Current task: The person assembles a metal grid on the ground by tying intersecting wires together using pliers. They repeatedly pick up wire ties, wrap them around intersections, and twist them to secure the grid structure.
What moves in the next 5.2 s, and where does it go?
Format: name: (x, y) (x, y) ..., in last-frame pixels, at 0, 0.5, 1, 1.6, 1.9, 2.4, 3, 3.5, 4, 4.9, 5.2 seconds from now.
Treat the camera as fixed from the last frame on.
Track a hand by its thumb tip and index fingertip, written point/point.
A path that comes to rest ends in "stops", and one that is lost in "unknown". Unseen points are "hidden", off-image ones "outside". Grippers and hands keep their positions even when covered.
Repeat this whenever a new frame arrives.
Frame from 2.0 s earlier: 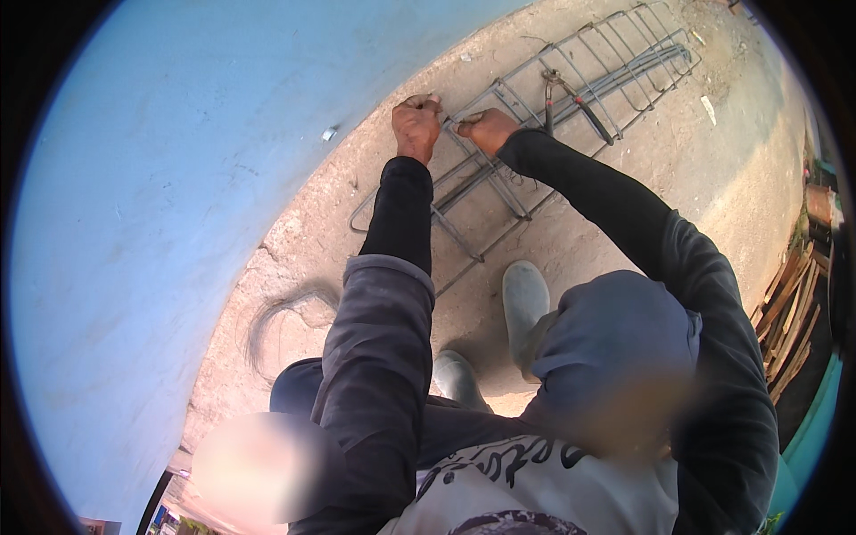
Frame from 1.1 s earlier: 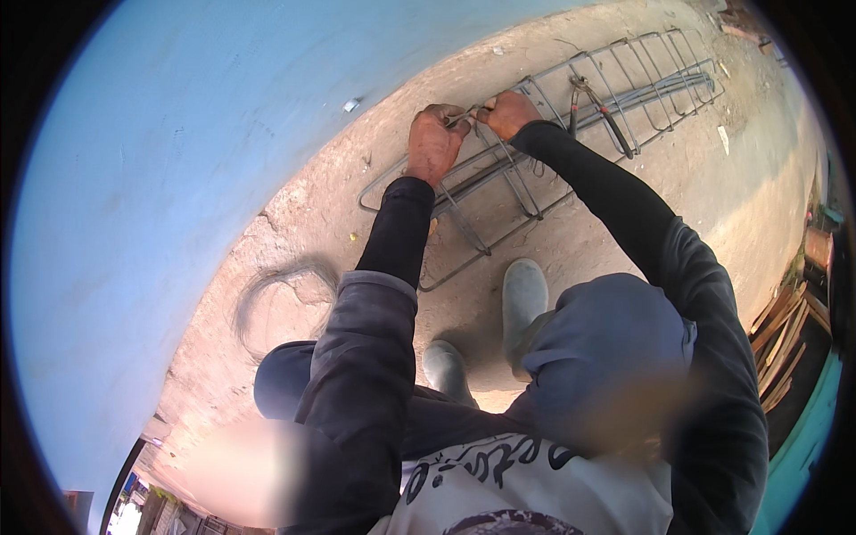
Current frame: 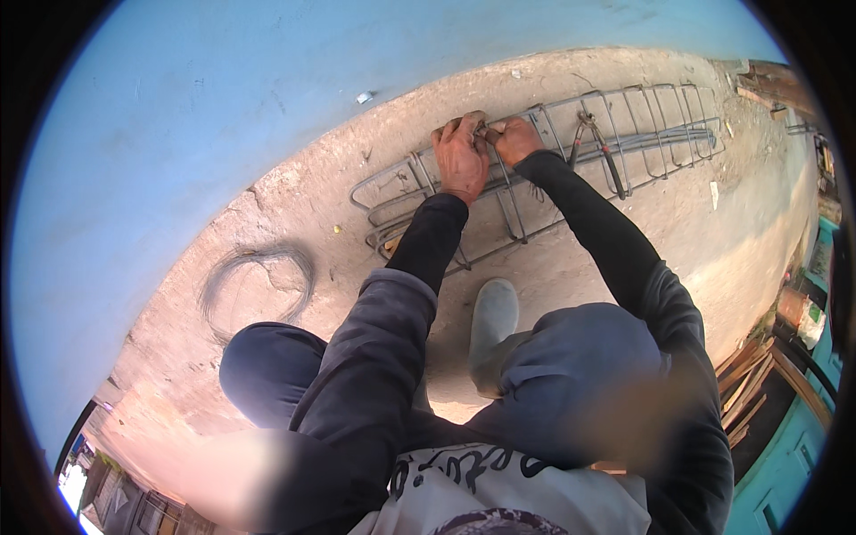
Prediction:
pliers with red and black handles: (594, 144) (594, 144) (594, 144) (596, 148) (597, 150) (589, 144) (577, 184) (554, 202) (536, 158) (602, 463) (582, 527)
thin wire tie: (486, 132) (477, 118) (477, 111) (507, 118) (514, 103) (514, 103) (514, 103) (514, 103) (514, 103) hidden hidden
left hand: (477, 138)/(480, 117) (487, 133)/(476, 117) (488, 124)/(473, 114) (501, 136)/(482, 127) (497, 129)/(480, 126) (462, 140)/(470, 118) (469, 140)/(475, 122) (473, 139)/(475, 122) (466, 144)/(473, 121) (241, 532)/(238, 483) (237, 520)/(249, 504)
right hand: (484, 133)/(489, 140) (503, 113)/(505, 114) (494, 99)/(500, 97) (517, 95)/(517, 101) (565, 149)/(595, 139) (556, 149)/(592, 142) (579, 222)/(574, 197) (545, 235)/(541, 215) (533, 200)/(524, 191) (588, 478)/(585, 475) outside/(549, 534)

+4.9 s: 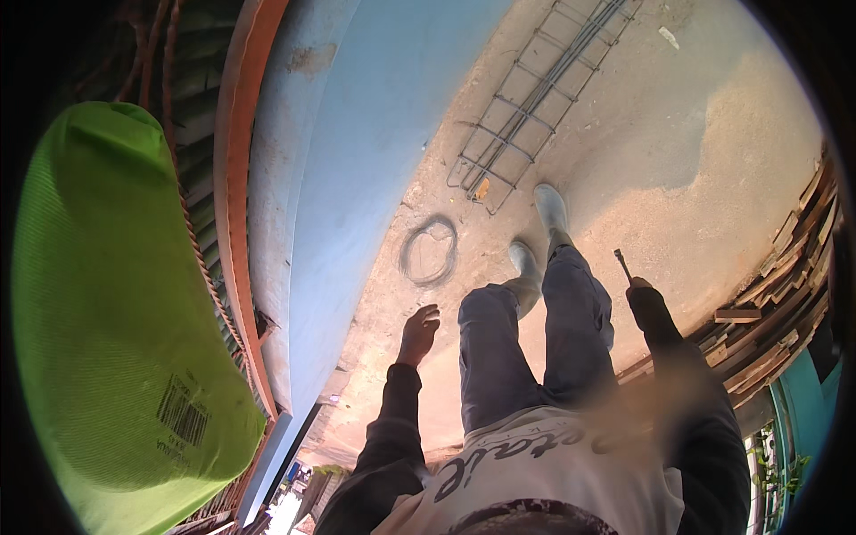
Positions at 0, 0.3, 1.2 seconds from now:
pliers with red and black handles: (626, 272) (632, 321) (534, 380)
left hand: (438, 319)/(437, 304) (437, 319)/(441, 311) (362, 270)/(367, 260)
right hand: (632, 288)/(631, 287) (626, 343)/(626, 340) (528, 384)/(528, 383)

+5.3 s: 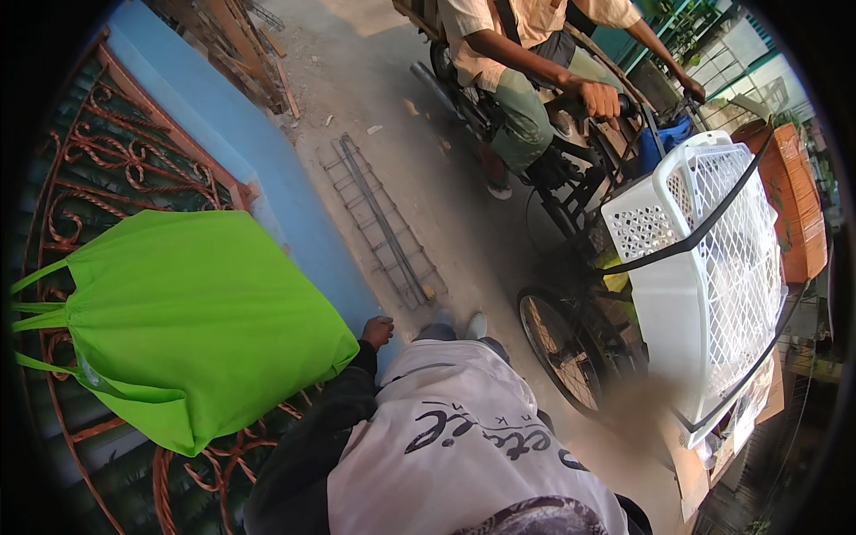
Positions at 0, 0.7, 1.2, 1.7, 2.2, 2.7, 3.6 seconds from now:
pliers with red and black handles: hidden hidden hidden hidden (599, 321) (600, 302) (506, 153)
left hand: (390, 323)/(395, 320) (383, 321)/(388, 318) (389, 338)/(393, 335) (422, 315)/(427, 306) (487, 277)/(486, 275) (505, 349)/(509, 348) (558, 318)/(555, 317)

